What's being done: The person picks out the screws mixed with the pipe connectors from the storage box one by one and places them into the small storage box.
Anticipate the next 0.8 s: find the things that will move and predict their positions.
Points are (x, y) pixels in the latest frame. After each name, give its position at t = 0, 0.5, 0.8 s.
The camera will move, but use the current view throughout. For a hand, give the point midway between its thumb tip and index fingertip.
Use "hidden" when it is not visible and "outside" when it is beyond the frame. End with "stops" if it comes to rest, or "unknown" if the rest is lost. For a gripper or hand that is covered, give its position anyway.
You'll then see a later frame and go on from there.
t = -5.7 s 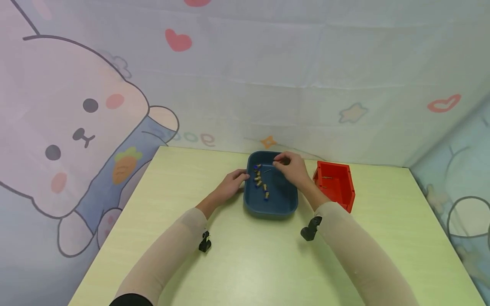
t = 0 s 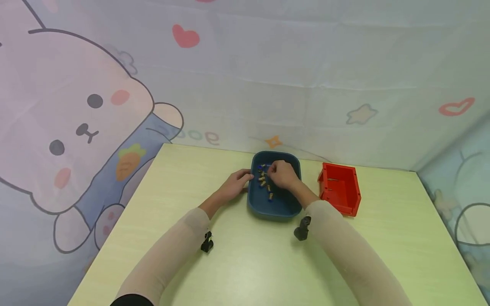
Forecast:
small metal screw: (267, 174) (272, 171) (276, 167)

